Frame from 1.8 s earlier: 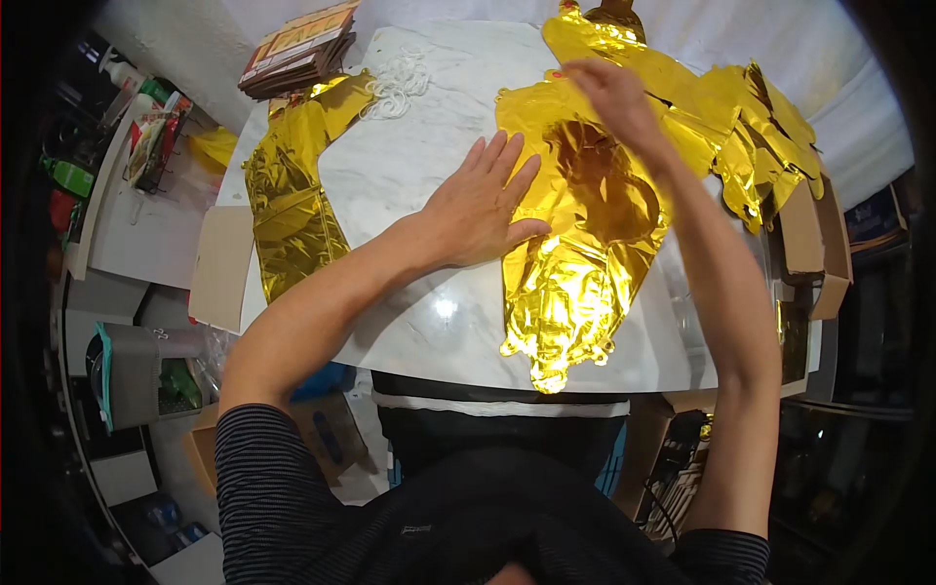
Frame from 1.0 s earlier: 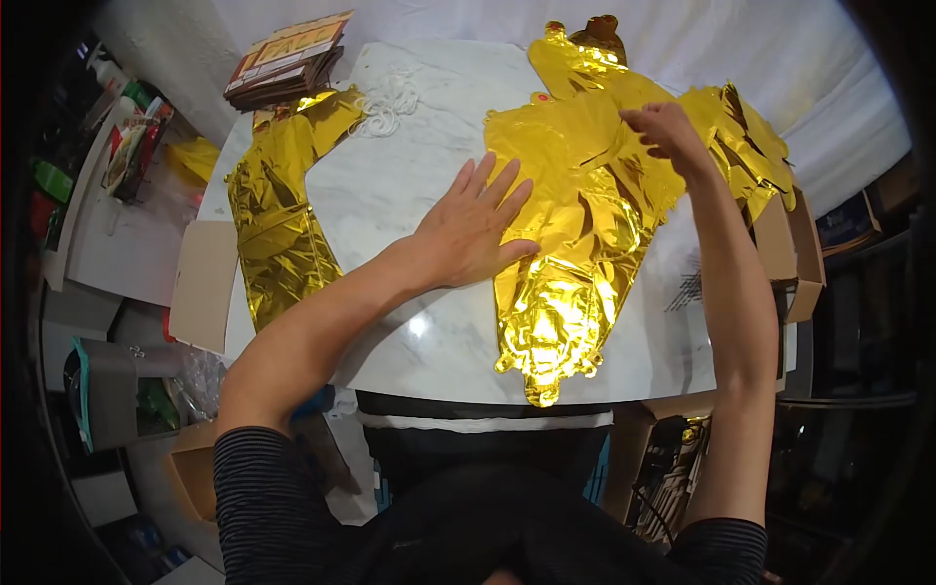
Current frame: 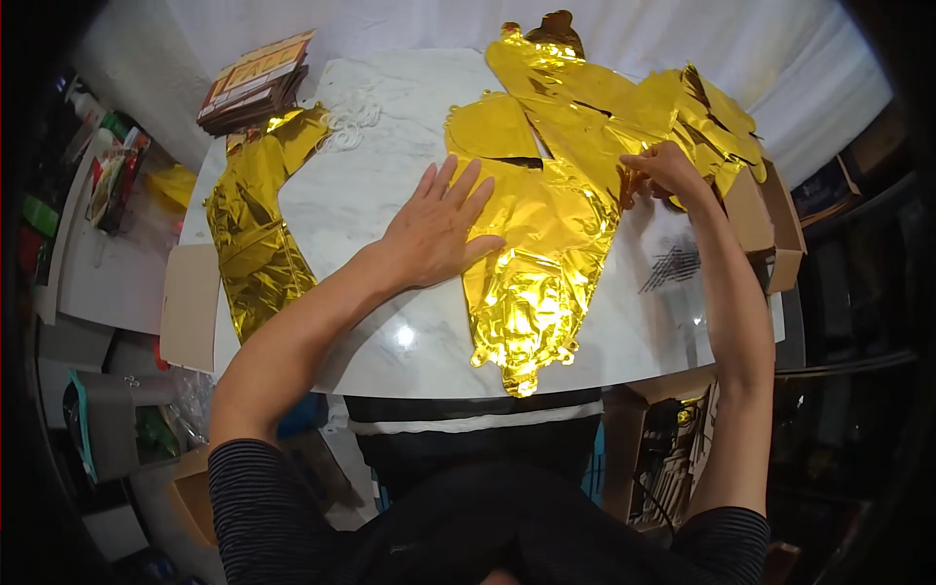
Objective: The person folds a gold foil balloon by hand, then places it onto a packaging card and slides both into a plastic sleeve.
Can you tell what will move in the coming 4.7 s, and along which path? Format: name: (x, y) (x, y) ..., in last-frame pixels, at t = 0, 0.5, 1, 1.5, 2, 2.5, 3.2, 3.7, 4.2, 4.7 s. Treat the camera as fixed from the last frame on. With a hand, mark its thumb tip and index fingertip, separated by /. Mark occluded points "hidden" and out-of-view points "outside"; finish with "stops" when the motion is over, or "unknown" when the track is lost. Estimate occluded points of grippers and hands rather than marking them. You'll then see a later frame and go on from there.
gold foil balloon: (534, 234) (534, 235) (519, 236) (510, 235) (515, 230) (515, 232) (514, 232) (522, 235) (518, 233) (505, 232)
right hand: (624, 156)/(638, 172) (616, 144)/(623, 146) (497, 137)/(509, 98) (555, 140)/(548, 125) (524, 122)/(513, 113) (518, 141)/(510, 136) (541, 229)/(564, 167) (578, 172)/(589, 178) (568, 149)/(591, 165) (530, 208)/(525, 183)

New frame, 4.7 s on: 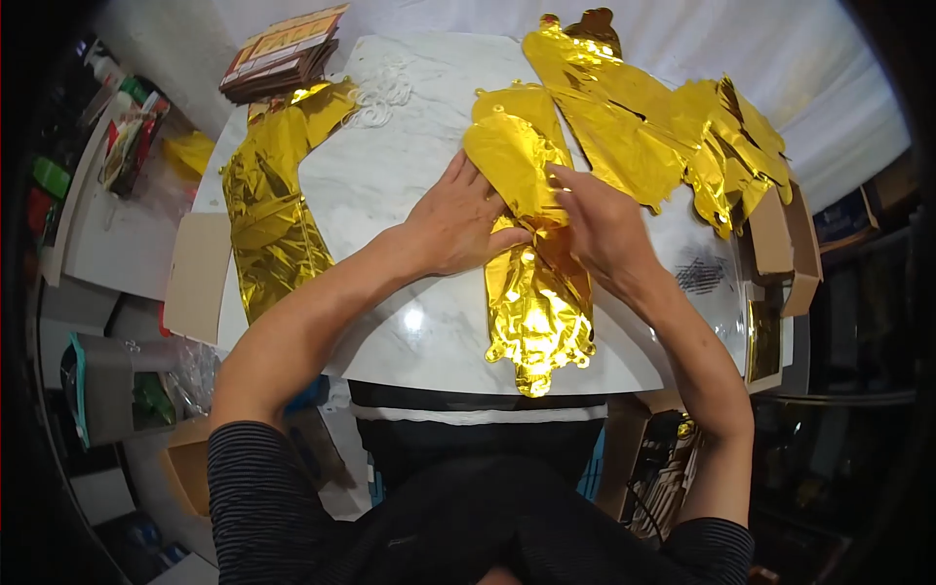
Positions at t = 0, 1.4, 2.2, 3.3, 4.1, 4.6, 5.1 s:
left hand: (523, 235)/(525, 170) (517, 263)/(542, 191) (518, 268)/(542, 222) (517, 270)/(538, 219) unknown
right hand: (562, 205)/(558, 178) (559, 234)/(546, 195) (624, 258)/(598, 225) (622, 307)/(590, 267) (556, 206)/(552, 161) (560, 154)/(554, 129) (563, 211)/(560, 167)

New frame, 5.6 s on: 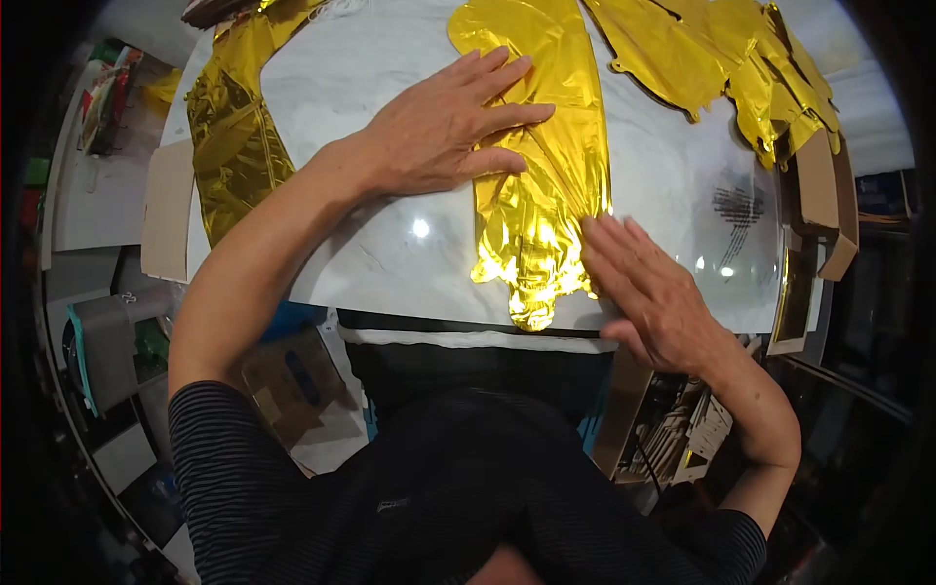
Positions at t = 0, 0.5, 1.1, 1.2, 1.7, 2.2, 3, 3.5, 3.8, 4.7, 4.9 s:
right hand: (598, 325)/(589, 245) (603, 168)/(595, 104) (616, 151)/(614, 122) (579, 116)/(580, 92) (563, 115)/(576, 103) (561, 113)/(575, 98) (583, 96)/(584, 85) stops

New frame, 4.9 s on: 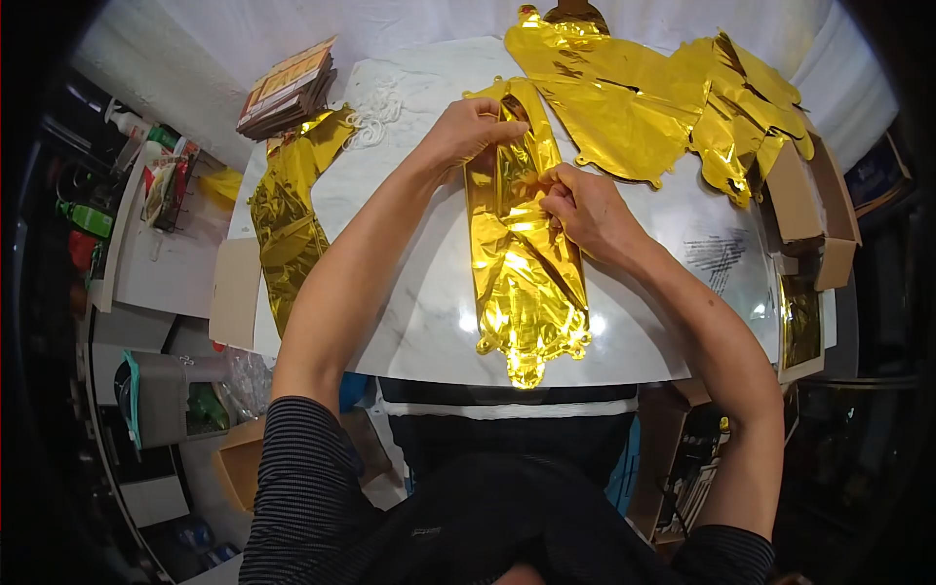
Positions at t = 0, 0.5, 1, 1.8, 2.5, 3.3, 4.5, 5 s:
gold foil balloon: (522, 219) (524, 220) (522, 219) (518, 223) (517, 221) (521, 187) (517, 184) (514, 183)
left hand: (519, 131)/(511, 124) (486, 132)/(487, 100) (481, 210)/(512, 179) (449, 244)/(491, 221) (474, 265)/(496, 224) (478, 283)/(473, 244) (473, 243)/(457, 207) (473, 204)/(452, 171)
right hand: (547, 200)/(547, 189) (546, 200)/(548, 186) (547, 200)/(547, 186) (611, 265)/(593, 252) (576, 252)/(556, 236) (570, 220)/(579, 240) (557, 200)/(565, 221) (556, 198)/(566, 215)

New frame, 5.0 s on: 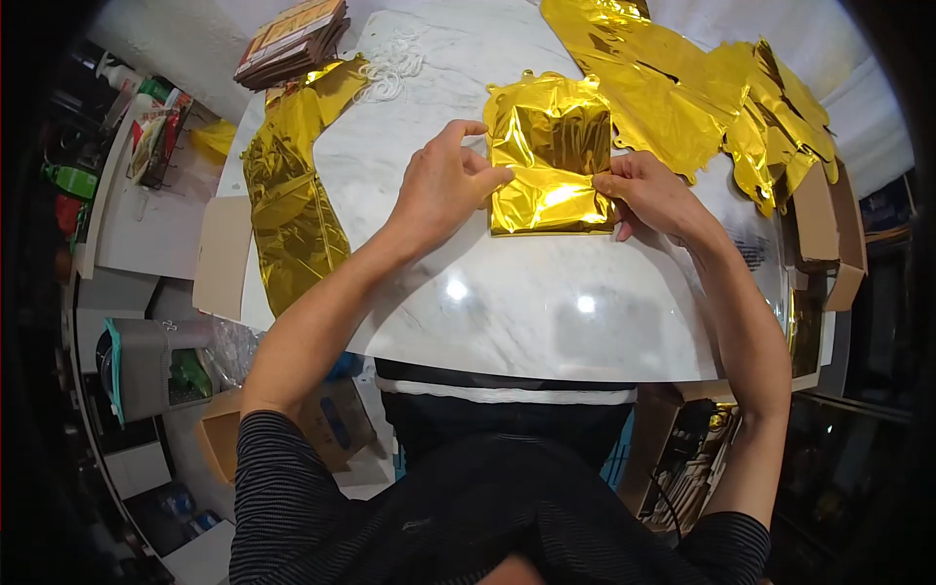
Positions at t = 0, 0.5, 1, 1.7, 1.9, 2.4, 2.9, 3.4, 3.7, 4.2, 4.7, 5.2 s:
gold foil balloon: (550, 158) (547, 158) (549, 156) (548, 156) (547, 156) (548, 155) (550, 153) (563, 162) (568, 162) (552, 157) (547, 155) (542, 153)
left hand: (503, 175)/(480, 136) (501, 162)/(484, 132) (499, 151)/(483, 122) (502, 146)/(484, 117) (500, 144)/(479, 113) (520, 165)/(538, 120) (552, 201)/(583, 151) (554, 211)/(585, 154) unknown
right hand: (593, 179)/(601, 200) (588, 175)/(607, 194) (588, 181)/(599, 196) (598, 220)/(603, 160) (597, 218)/(602, 159) (596, 218)/(600, 159) (598, 215)/(605, 156) (606, 201)/(621, 161) (610, 198)/(619, 172) (604, 208)/(613, 166) (628, 247)/(606, 189) (575, 242)/(574, 179)

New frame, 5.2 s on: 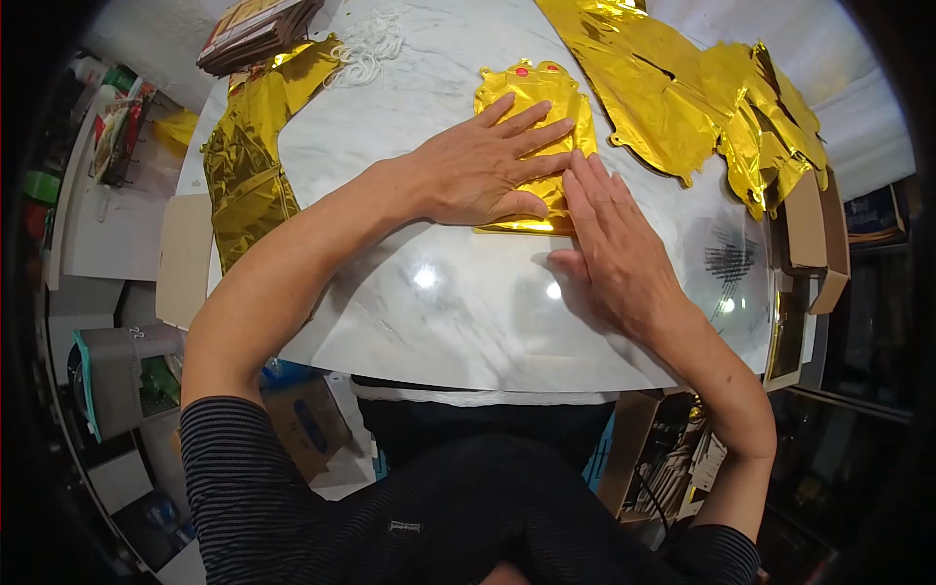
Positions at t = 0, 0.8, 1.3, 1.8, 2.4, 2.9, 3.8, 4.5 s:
left hand: (546, 214)/(575, 154) (530, 209)/(562, 124) (524, 332)/(504, 232) (478, 255)/(460, 223) (473, 179)/(475, 201) (491, 221)/(473, 219) (485, 222)/(475, 233) (453, 191)/(438, 202)
right hand: (571, 248)/(573, 180) (533, 288)/(560, 183) (533, 287)/(559, 183) unknown

